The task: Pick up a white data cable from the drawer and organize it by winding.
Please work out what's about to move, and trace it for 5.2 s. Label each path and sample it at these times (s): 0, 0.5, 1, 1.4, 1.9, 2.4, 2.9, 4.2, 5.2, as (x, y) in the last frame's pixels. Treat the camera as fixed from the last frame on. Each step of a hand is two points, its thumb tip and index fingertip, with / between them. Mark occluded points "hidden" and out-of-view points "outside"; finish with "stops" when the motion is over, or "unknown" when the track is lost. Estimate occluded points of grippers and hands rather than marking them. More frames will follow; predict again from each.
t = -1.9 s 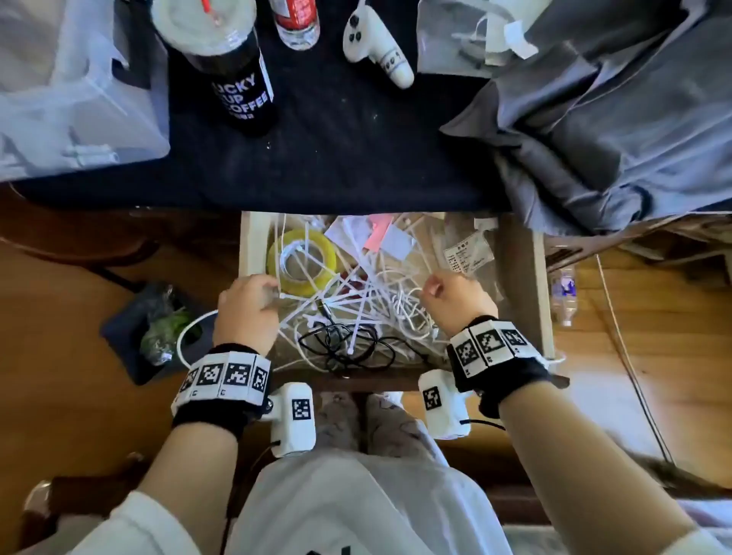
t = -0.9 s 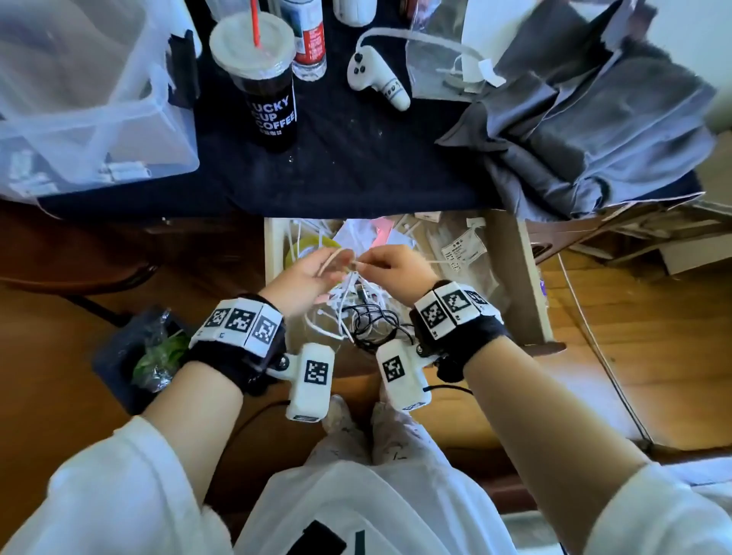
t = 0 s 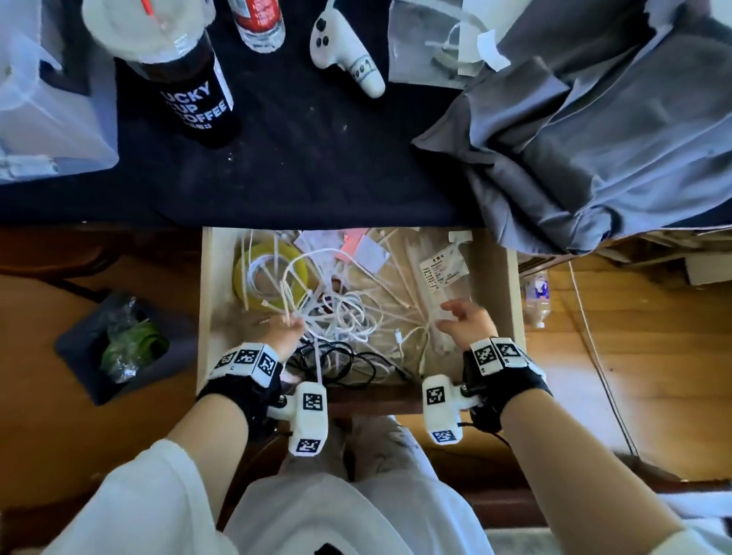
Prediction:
white data cable: (326, 286) (350, 288) (329, 294) (318, 289) (313, 285) (347, 231) (357, 218) (313, 206) (316, 219)
left hand: (302, 320)/(307, 333) (350, 316)/(356, 308) (273, 314)/(278, 314) (291, 287)/(300, 283) (267, 303)/(270, 293) (321, 274)/(334, 246) (270, 229)/(280, 254) (273, 174)/(285, 211) (260, 178)/(277, 212)
right hand: (436, 324)/(439, 307) (379, 316)/(381, 288) (395, 302)/(397, 302) (342, 327)/(341, 313) (318, 306)/(310, 305) (350, 206)/(338, 203) (425, 182)/(418, 177) (329, 221)/(319, 229) (361, 262)/(354, 254)

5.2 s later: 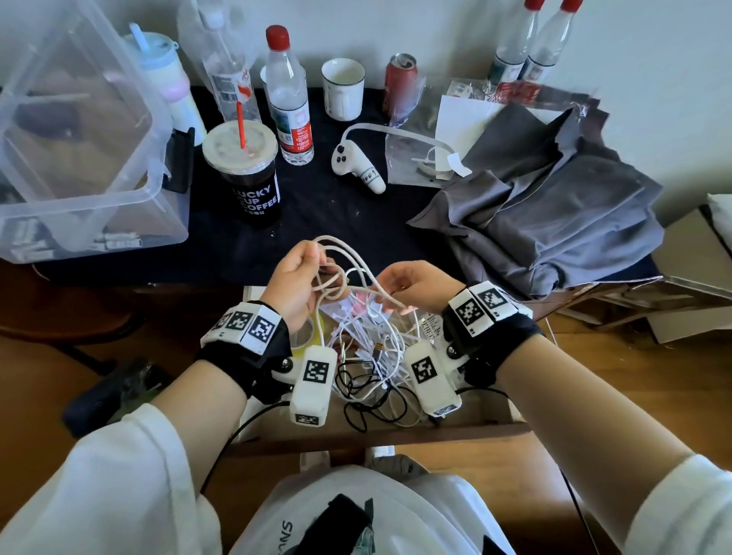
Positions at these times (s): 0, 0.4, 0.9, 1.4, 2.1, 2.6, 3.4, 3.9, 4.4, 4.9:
left hand: (312, 243)/(324, 264) (305, 237)/(317, 259) (318, 241)/(329, 264) (318, 241)/(329, 263) (318, 233)/(325, 257) (322, 231)/(328, 256) (327, 237)/(335, 260) (313, 233)/(321, 256) (325, 236)/(334, 262) (335, 240)/(347, 258)
right hand: (379, 300)/(375, 294) (386, 261)/(393, 278) (375, 294)/(370, 280) (368, 265)/(383, 274) (393, 268)/(394, 236) (372, 272)/(374, 280) (378, 277)/(384, 280) (439, 283)/(444, 280) (378, 270)/(385, 285) (387, 285)/(389, 249)

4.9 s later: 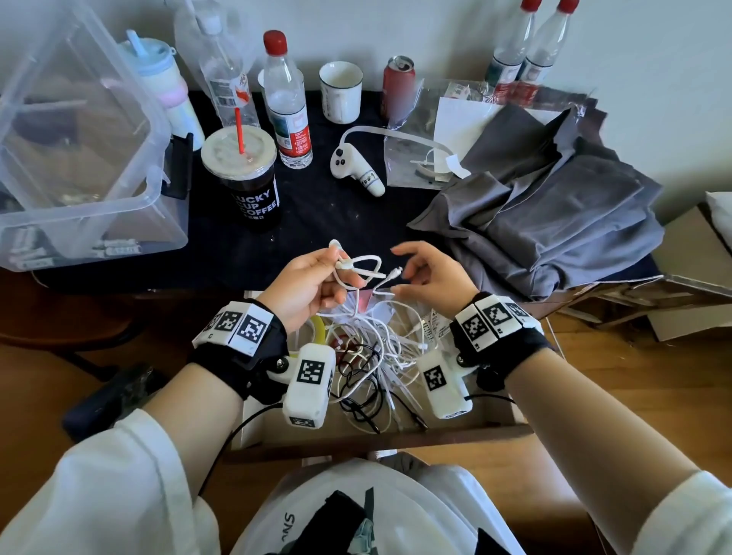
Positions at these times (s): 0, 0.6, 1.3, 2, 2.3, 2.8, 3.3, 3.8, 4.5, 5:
white data cable: (360, 271) (379, 263) (383, 260) (381, 260) (373, 252) (375, 252) (374, 252) (376, 257) (371, 257) (374, 266)
left hand: (336, 245)/(348, 263) (351, 281)/(341, 286) (375, 264)/(375, 264) (371, 252)/(374, 255) (358, 239)/(360, 242) (362, 240)/(365, 245) (357, 243)/(359, 247) (357, 243)/(358, 246) (361, 242)/(363, 247) (354, 244)/(357, 247)
right hand: (388, 289)/(390, 253) (405, 233)/(401, 243) (391, 245)/(395, 247) (408, 236)/(404, 254) (389, 259)/(388, 265) (384, 251)/(374, 270) (389, 259)/(385, 274) (425, 240)/(411, 254) (400, 245)/(383, 262) (435, 240)/(418, 251)

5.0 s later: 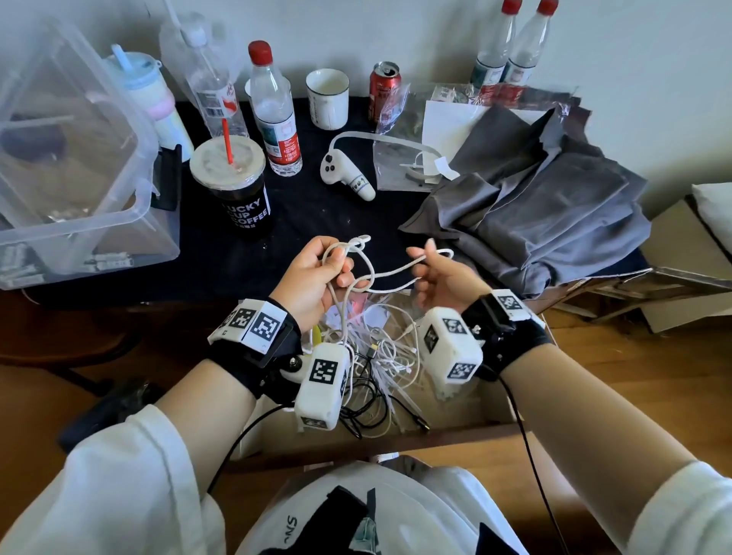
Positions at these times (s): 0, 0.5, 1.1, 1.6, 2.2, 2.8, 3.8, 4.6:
white data cable: (366, 270) (373, 274) (368, 277) (373, 275) (377, 283) (357, 287) (330, 281) (355, 286)
left hand: (346, 250)/(348, 253) (349, 253)/(351, 257) (347, 257)/(349, 262) (358, 259)/(360, 263) (355, 263)/(358, 268) (323, 263)/(327, 265) (307, 260)/(311, 264) (350, 270)/(351, 266)
right hand: (425, 242)/(410, 253) (450, 248)/(432, 262) (423, 248)/(414, 262) (398, 262)/(393, 274) (414, 260)/(409, 274) (490, 279)/(467, 294) (469, 282)/(458, 293) (362, 273)/(373, 280)

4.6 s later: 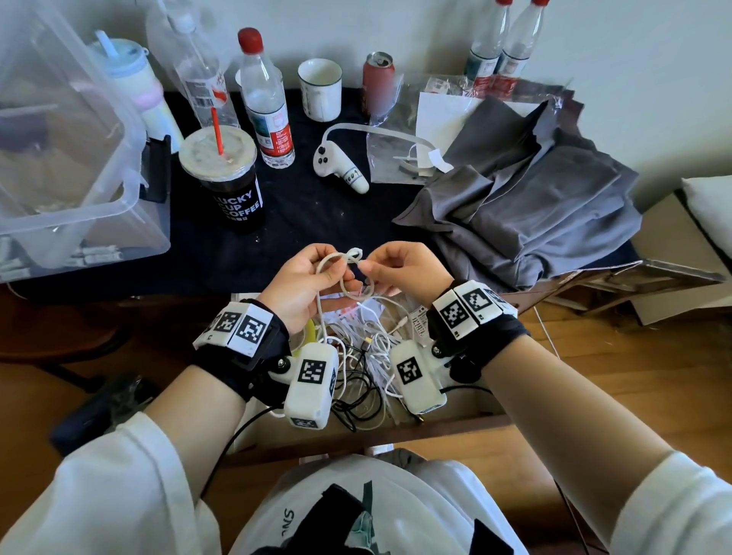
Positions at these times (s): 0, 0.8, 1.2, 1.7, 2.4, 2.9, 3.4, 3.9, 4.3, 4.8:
white data cable: (349, 278) (344, 270) (349, 257) (346, 272) (345, 278) (344, 270) (363, 261) (355, 279) (371, 283) (368, 319)
left hand: (344, 262)/(344, 258) (337, 270)/(342, 269) (324, 266)/(328, 266) (348, 268)/(349, 269) (346, 273)/(348, 272) (324, 278)/(328, 281) (313, 281)/(317, 283) (344, 281)/(347, 279) (340, 290)/(341, 287) (292, 285)/(296, 280)
right hand: (356, 265)/(366, 272) (365, 268)/(370, 254) (408, 234)/(410, 248) (359, 255)/(372, 269) (353, 268)/(361, 282) (380, 276)/(380, 232) (444, 249)/(437, 259) (373, 261)/(380, 275) (422, 262)/(430, 284) (452, 247)/(453, 262)

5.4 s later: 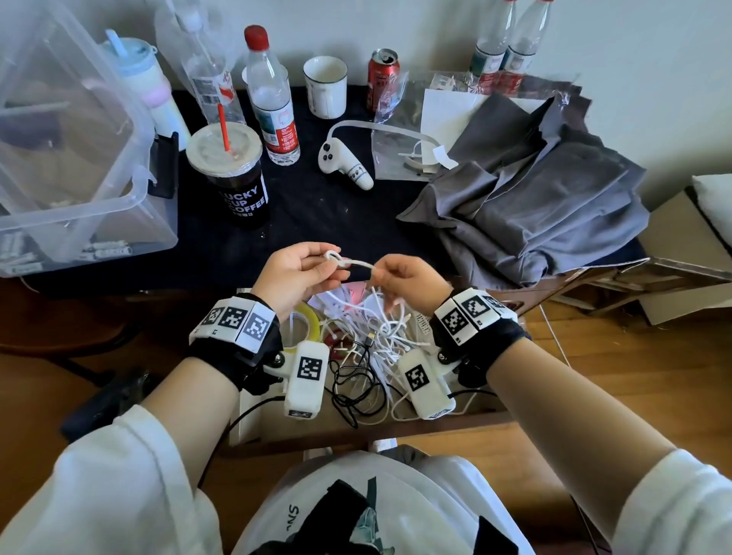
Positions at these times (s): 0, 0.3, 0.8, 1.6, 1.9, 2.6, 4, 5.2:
white data cable: (349, 264) (350, 265) (352, 245) (357, 259) (364, 259) (370, 264) (387, 265) (379, 269)
left hand: (332, 264)/(339, 251) (334, 261)/(342, 264) (348, 256)/(349, 249) (364, 256)/(346, 257) (360, 251)/(347, 256) (363, 262)/(355, 268) (331, 237)/(316, 271) (310, 230)/(316, 266)
right hand: (370, 272)/(372, 284) (383, 241)/(390, 250) (372, 240)/(376, 257) (355, 246)/(363, 258) (365, 239)/(366, 255) (371, 240)/(382, 254) (432, 250)/(424, 256) (403, 233)/(428, 256)

